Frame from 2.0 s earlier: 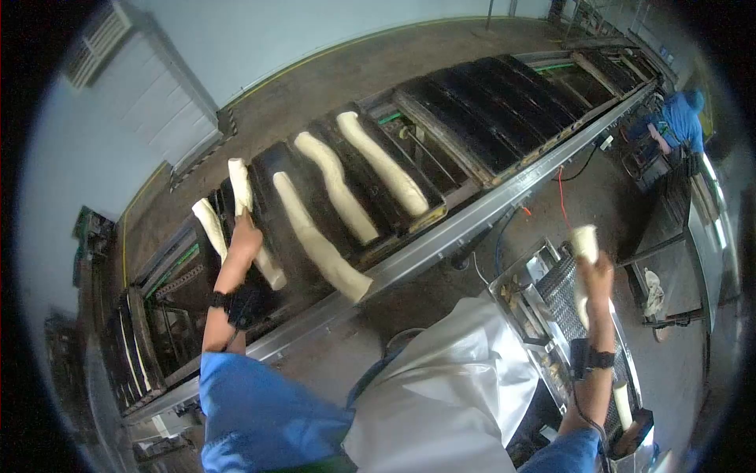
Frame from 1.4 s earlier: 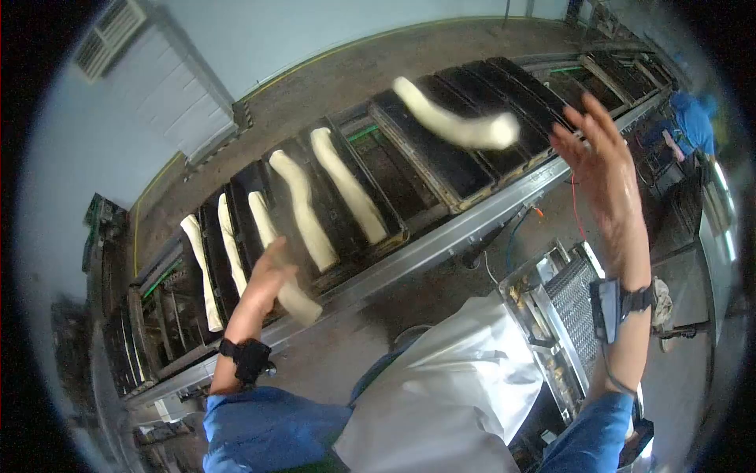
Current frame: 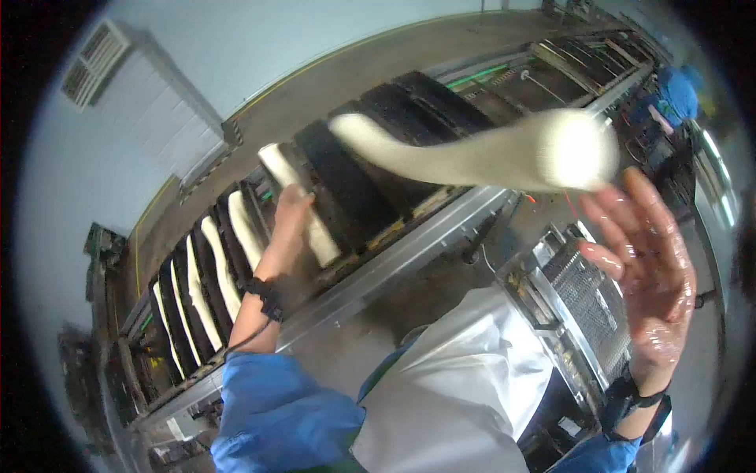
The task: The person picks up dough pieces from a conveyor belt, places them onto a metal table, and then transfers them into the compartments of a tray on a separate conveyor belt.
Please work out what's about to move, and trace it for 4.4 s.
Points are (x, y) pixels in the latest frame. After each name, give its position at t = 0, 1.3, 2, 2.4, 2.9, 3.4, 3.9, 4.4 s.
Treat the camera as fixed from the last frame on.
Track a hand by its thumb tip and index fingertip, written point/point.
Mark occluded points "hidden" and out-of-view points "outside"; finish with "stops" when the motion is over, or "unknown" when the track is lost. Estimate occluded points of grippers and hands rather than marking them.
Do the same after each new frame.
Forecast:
pale dough log: (298, 203) (400, 158) stops
pale dough log: (472, 160) (452, 142) (433, 134) (433, 134) (433, 134) (428, 122) (479, 114) (479, 114)
pale dough log: hidden (635, 362) (626, 329) (621, 324) (598, 159) (451, 125) (449, 126) (438, 117)
pair of pale dough logs: hidden outside outside outside (620, 462) (578, 119) (508, 105) (485, 111)
pale dough log: hidden hidden (648, 394) (648, 394) (648, 394) (648, 394) (648, 394) (660, 309)
left hand: (306, 197)/(294, 188) (469, 186)/(457, 160) (627, 336)/(638, 321) (626, 330)/(625, 319) (620, 147)/(617, 136) (437, 137)/(418, 135) (478, 124)/(456, 106) (486, 122)/(467, 114)
right hand: (669, 320)/(641, 195) outside outside outside (623, 458)/(630, 450) (679, 173)/(664, 129) (659, 245)/(664, 231) (664, 281)/(670, 268)

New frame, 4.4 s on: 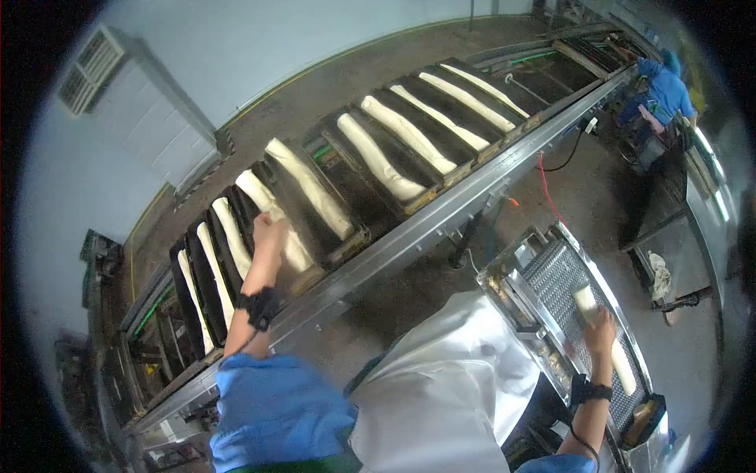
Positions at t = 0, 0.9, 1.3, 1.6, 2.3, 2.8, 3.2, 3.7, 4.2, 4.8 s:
pale dough log: (605, 338) (664, 299) (633, 442) (627, 458) stops
pale dough log: outside outside outside outside outside (634, 457) (632, 449) stops
pale dough log: outside outside outside outside outside outside (628, 468) (628, 468) outside (642, 458)
pale dough log: outside outside outside outside outside outside outside (633, 466) outside outside
pale dough log: hidden hidden (667, 330) (667, 330) (664, 312) (663, 297) (671, 306) (675, 314) (689, 294) (687, 288)
pale dough log: hidden hidden hidden hidden hidden (698, 393) (698, 393) (698, 393) (698, 393) (682, 317)
left hand: (286, 222)/(275, 213) (442, 148)/(438, 126) (620, 243)/(628, 237) (647, 298)/(654, 295) (649, 288)/(662, 274) (644, 282)/(654, 270) (647, 290)/(647, 278) (658, 284)/(648, 283) (668, 252)/(659, 253) (667, 283)/(674, 269)
right hand: (590, 327)/(601, 308) (693, 305)/(689, 302) outside outside outside outside outside outside outside (599, 467)/(624, 463)

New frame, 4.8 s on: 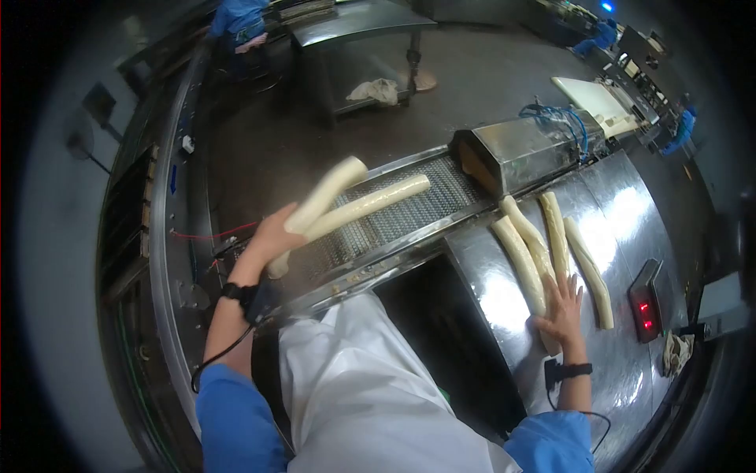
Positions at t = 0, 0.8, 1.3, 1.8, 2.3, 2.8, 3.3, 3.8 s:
pale dough log: (526, 272) (509, 279) (508, 272) (310, 297) (80, 387) (117, 443) stops
pale dough log: (535, 248) (525, 262) (520, 258) (295, 279) (87, 320) (114, 365) (114, 365) (140, 418)
pale dough log: (558, 245) (546, 278) (545, 277) (293, 256) (74, 341) (105, 392) stops
pale dough log: (310, 210) (261, 287) (78, 379) (110, 415) (121, 438) outside stops
pale dough log: (354, 209) (288, 280) (87, 322) (114, 368) (114, 368) (133, 426) (157, 451) outside
pale dough log: hidden (436, 177) (436, 177) (410, 185) (383, 194) (356, 204) (330, 217) (478, 215)
left hand: (302, 238)/(296, 212) (275, 303)/(289, 292) (83, 320)/(86, 301) (148, 377)/(134, 371) (151, 409)/(148, 416) (137, 419)/(131, 425) (149, 435)/(148, 436) (129, 402)/(131, 399)
right hand: (534, 320)/(549, 277) (510, 322)/(526, 302) (512, 312)/(521, 291) (336, 232)/(342, 211) (87, 307)/(80, 293) (269, 265)/(253, 245) (249, 267)/(255, 251) (500, 250)/(518, 242)

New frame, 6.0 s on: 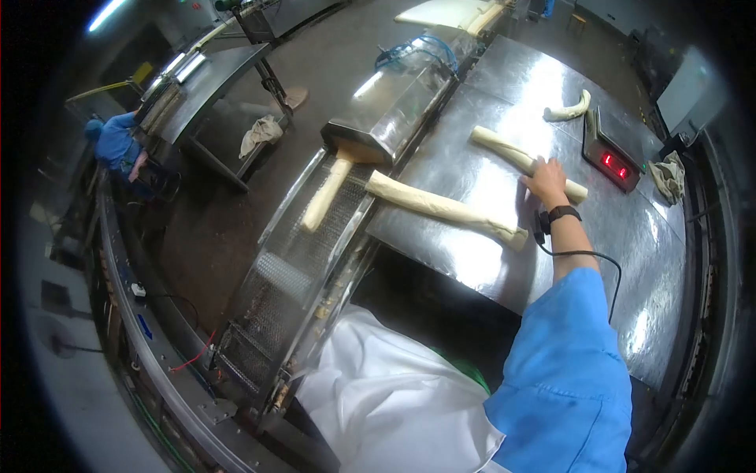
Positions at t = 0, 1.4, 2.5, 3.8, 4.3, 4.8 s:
pale dough log: (527, 162) (487, 195) (485, 197) (496, 213) stops
pale dough log: (446, 209) (473, 218) (476, 215) (473, 226) stops
pale dough log: (326, 194) (302, 256) (541, 109) stops
pale dough log: hidden hidden (321, 194) (301, 256) (310, 282) (526, 172)
left hand: outside/(224, 472) (297, 295)/(286, 287) (307, 352)/(300, 335) (302, 305)/(291, 297) (310, 309)/(306, 304) (446, 300)/(443, 254)
right hand: (529, 177)/(540, 163) (501, 243)/(502, 221) (455, 231)/(467, 196) (504, 262)/(497, 225) (433, 280)/(423, 240) (555, 193)/(546, 172)

